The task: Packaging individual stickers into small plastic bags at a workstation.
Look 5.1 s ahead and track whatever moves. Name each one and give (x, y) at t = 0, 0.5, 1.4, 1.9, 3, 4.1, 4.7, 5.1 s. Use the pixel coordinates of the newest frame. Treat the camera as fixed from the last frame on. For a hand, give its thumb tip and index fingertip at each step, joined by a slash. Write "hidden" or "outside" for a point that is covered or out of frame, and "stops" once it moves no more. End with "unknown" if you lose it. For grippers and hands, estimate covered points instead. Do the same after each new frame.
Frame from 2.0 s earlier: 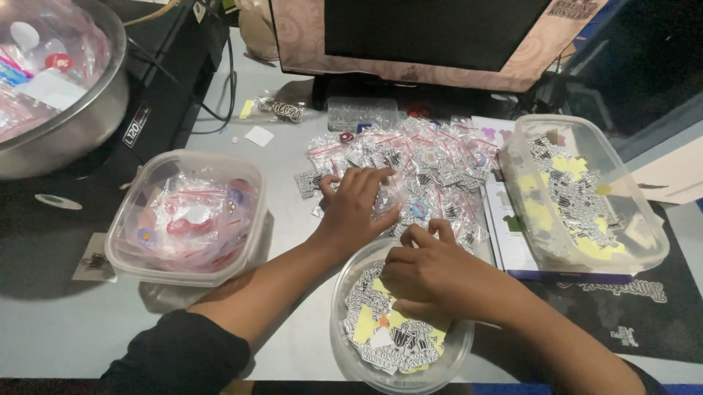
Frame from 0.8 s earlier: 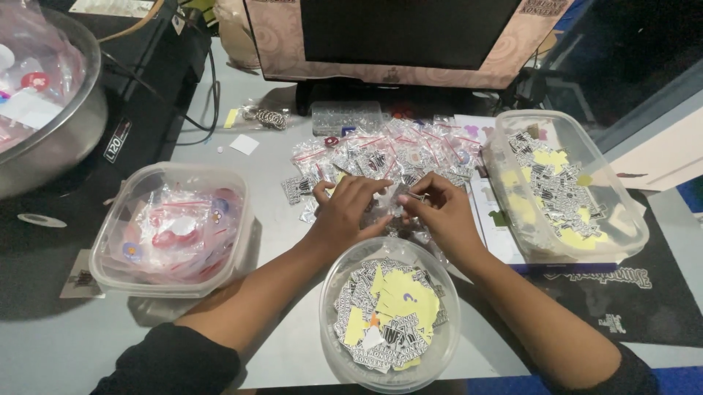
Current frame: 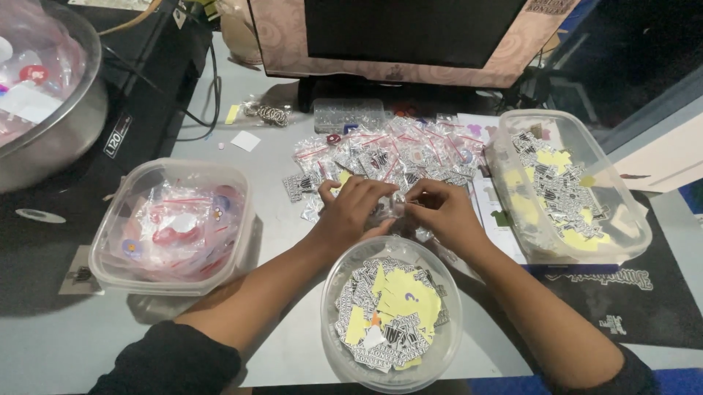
black-and-white printed sticker: (403, 202) (406, 203) (398, 205) (397, 210) (389, 213) hidden hidden hidden
left hand: (392, 219)/(394, 188) (396, 220)/(398, 189) (385, 205)/(389, 192) (389, 207)/(386, 199) (388, 205)/(373, 171) (396, 225)/(393, 190) (397, 227)/(392, 198) (396, 225)/(391, 192)
right hand: (395, 214)/(398, 203) (398, 213)/(400, 200) (396, 213)/(414, 209) (393, 221)/(404, 209) (395, 216)/(402, 207) (398, 207)/(396, 196) (353, 334)/(349, 323) (378, 283)/(376, 279)

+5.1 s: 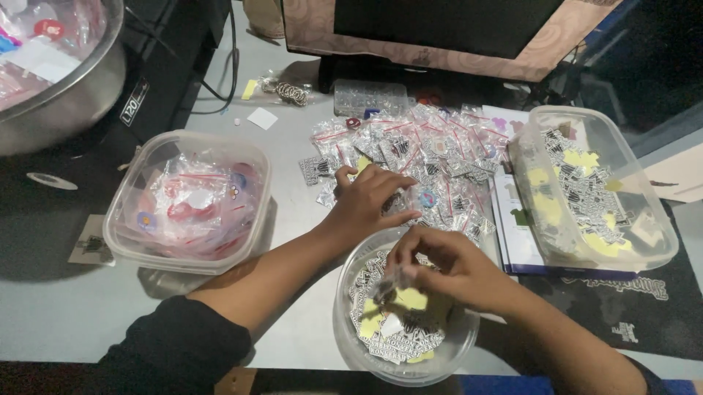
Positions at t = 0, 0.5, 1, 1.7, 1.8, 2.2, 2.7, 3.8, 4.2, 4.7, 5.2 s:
small clear zip bag with purple badge: (398, 202) (402, 191) (405, 193) (406, 197) (407, 198) (413, 204) (412, 208) (414, 200) (421, 199) (415, 187) (457, 161)
black-and-white printed sticker: (386, 290) (446, 178) (434, 184) (426, 193) (424, 196) (422, 200) (420, 203) (417, 200) (421, 199) (415, 187) (454, 162)
left hand: (416, 215)/(413, 181) (416, 204)/(411, 172) (415, 211)/(413, 172) (413, 209)/(415, 172) (410, 202)/(414, 175) (411, 199)/(413, 187) (415, 200)/(415, 189) (411, 193)/(414, 176) (412, 202)/(415, 172) (399, 185)/(396, 162) (389, 175)/(382, 153)
right hand: (402, 274)/(399, 270) (437, 188)/(437, 163) (427, 194)/(428, 184) (421, 209)/(424, 202) (423, 210)/(426, 202) (422, 214)/(422, 206) (412, 214)/(419, 207) (421, 204)/(421, 195) (425, 198)/(436, 199) (435, 184)/(434, 177) (473, 150)/(471, 149)

